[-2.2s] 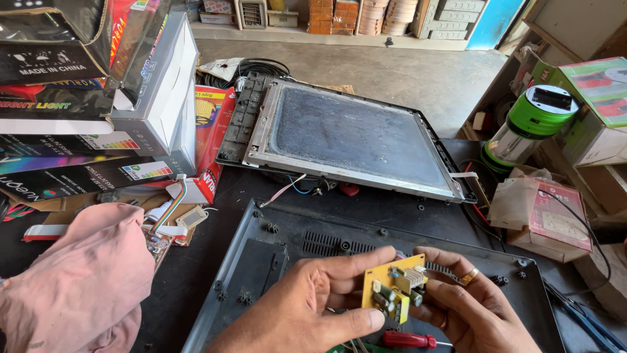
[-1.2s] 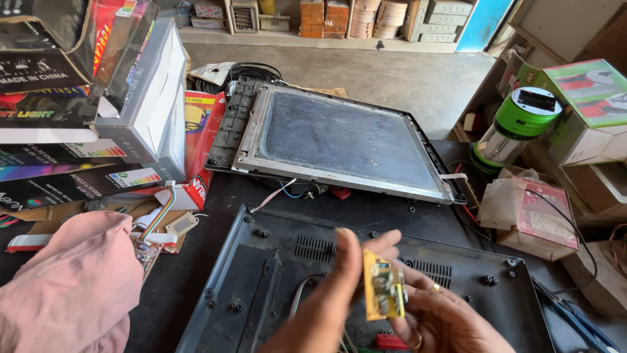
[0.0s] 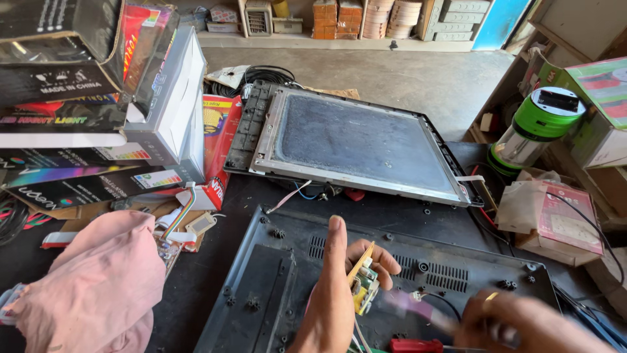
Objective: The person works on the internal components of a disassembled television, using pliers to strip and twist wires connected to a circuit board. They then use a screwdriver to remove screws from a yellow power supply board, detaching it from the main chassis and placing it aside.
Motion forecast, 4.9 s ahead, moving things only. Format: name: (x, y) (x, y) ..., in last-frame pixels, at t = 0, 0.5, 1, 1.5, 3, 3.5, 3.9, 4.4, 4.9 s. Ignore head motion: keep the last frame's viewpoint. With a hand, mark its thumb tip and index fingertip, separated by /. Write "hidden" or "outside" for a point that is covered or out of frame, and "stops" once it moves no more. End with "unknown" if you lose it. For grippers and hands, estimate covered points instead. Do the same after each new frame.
yellow power supply circuit board: (363, 279) (363, 299) (370, 302) (370, 314) (364, 291) (353, 296) (359, 301) stops
pink and white toothbrush: (446, 322) (462, 298) (450, 316) (446, 311) (425, 301) (453, 291) (437, 320) (437, 308) (442, 332)
left hand: (329, 227)/(387, 278) (325, 226)/(395, 300) (334, 230)/(378, 272) (339, 247)/(393, 319) (309, 229)/(396, 292) (287, 220)/(397, 273) (300, 227)/(400, 293) (298, 217)/(400, 282) (302, 222)/(403, 290)
right hand: (476, 337)/(466, 325) (468, 310)/(453, 294) (449, 322)/(434, 305) (450, 319)/(436, 308) (424, 318)/(417, 304) (452, 306)/(442, 292) (441, 324)/(433, 316) (442, 325)/(434, 313) (452, 333)/(448, 329)

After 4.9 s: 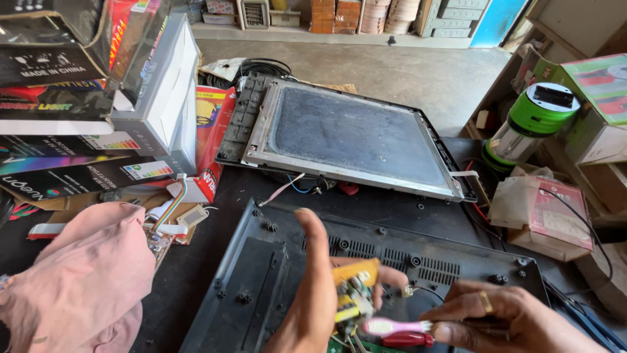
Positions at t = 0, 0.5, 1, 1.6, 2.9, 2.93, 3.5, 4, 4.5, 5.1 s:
yellow power supply circuit board: (353, 294) (345, 293) (352, 300) (354, 301) (341, 293) (341, 292) (330, 280) (329, 279) (333, 280) (352, 278)
pink and white toothbrush: (434, 328) (419, 300) (436, 294) (425, 292) (435, 292) (444, 292) (498, 319) (512, 320) stops
red-handled screwdriver: (421, 339) (421, 339) (421, 339) (421, 339) (421, 339) (421, 339) (421, 339) (419, 341) (434, 290) (419, 294)
left hand: (295, 215)/(397, 286) (280, 211)/(389, 271) (287, 211)/(378, 266) (300, 217)/(373, 269) (285, 211)/(355, 265) (286, 210)/(355, 266) (252, 209)/(342, 248) (247, 216)/(335, 240) (252, 216)/(334, 240) (307, 213)/(358, 241)
right hand: (444, 328)/(440, 324) (433, 309)/(420, 288) (448, 302)/(435, 281) (438, 302)/(429, 285) (446, 305)/(442, 296) (450, 309)/(444, 299) (494, 313)/(491, 294) (436, 352)/(435, 346) (439, 297)/(431, 283) (395, 300)/(385, 283)

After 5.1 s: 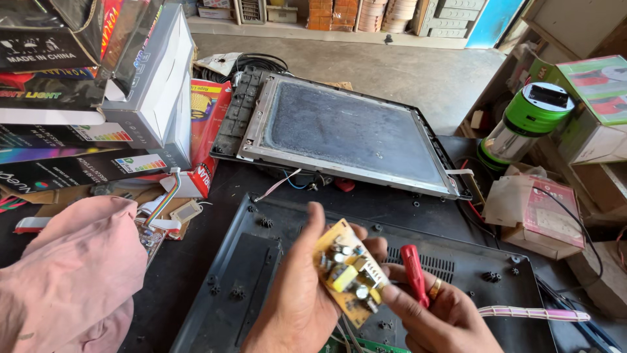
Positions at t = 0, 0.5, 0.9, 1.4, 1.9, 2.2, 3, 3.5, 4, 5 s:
yellow power supply circuit board: (350, 273) (380, 245) (320, 240) (302, 305) (304, 314) (304, 312) (300, 305) (301, 308) (301, 308) (276, 310)
pink and white toothbrush: (514, 312) (514, 312) (514, 312) (451, 336) (463, 303) (471, 319) (475, 305) (490, 341) stops
red-handled screwdriver: (419, 288) (473, 248) (493, 271) (465, 331) (484, 301) (486, 318) (510, 291) (512, 278) (486, 286) (561, 293)
black plastic TV back cover with green main board: (370, 295) (370, 295) (370, 295) (370, 295) (370, 295) (370, 295) (370, 295) (370, 295) (375, 298) (351, 294)
left hand: (306, 207)/(357, 236) (345, 228)/(365, 237) (278, 207)/(302, 220) (332, 258)/(302, 267) (328, 271)/(301, 273) (328, 269)/(302, 270) (325, 258)/(298, 272) (326, 262)/(296, 273) (326, 264)/(298, 273) (304, 271)/(279, 264)
right hand: (392, 295)/(383, 278) (460, 252)/(451, 256) (449, 277)/(461, 251) (460, 346)/(451, 319) (455, 320)/(454, 301) (474, 331)/(467, 301) (476, 316)/(487, 304) (482, 293)/(494, 286) (475, 295)/(486, 273) (546, 308)/(564, 310)

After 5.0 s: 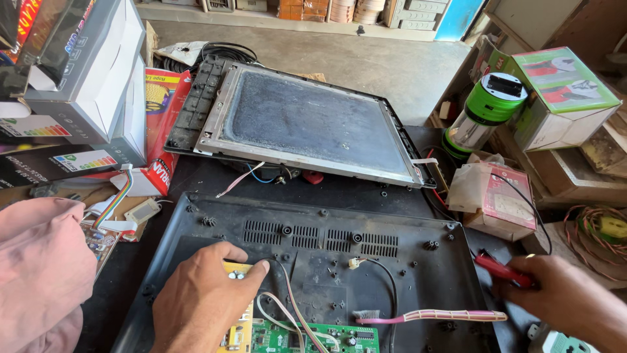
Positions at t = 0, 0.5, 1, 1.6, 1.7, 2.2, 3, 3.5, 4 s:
yellow power supply circuit board: (235, 308) (239, 307) (238, 306) (236, 307) (237, 305) (236, 305) (315, 277) (312, 270) (337, 274)
pink and white toothbrush: (433, 315) (450, 294) (437, 267) (428, 250) (427, 254) (443, 269) outside stops
red-handled screwdriver: (515, 276) (513, 294) (483, 270) (465, 262) (466, 264) (491, 271) (406, 274) (402, 275) (405, 267)
left hand: (265, 266)/(240, 260) (267, 261)/(244, 271) (263, 262)/(241, 273) (264, 261)/(242, 272) (264, 260)/(245, 270) (265, 256)/(242, 269) (290, 240)/(296, 248) (286, 236)/(292, 243) (300, 245)/(315, 254)
right hand: (502, 290)/(519, 291) (487, 318)/(490, 310) (469, 284)/(482, 269) (457, 274)/(465, 262) (446, 273)/(463, 253) (478, 290)/(500, 286) (380, 279)/(382, 248) (383, 284)/(388, 264) (382, 263)/(376, 266)

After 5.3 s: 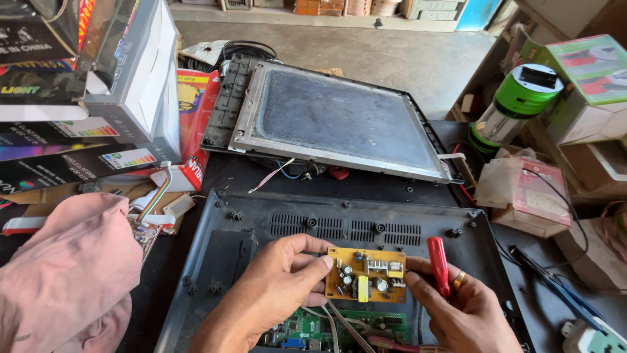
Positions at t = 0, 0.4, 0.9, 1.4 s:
yellow power supply circuit board: (365, 276) (364, 272) (355, 271) (353, 268)
red-handled screwdriver: (442, 279) (438, 270) (417, 277) (467, 246)
right hand: (410, 278)/(406, 270) (418, 262)/(405, 265) (399, 297)/(415, 255) (466, 240)/(456, 230)

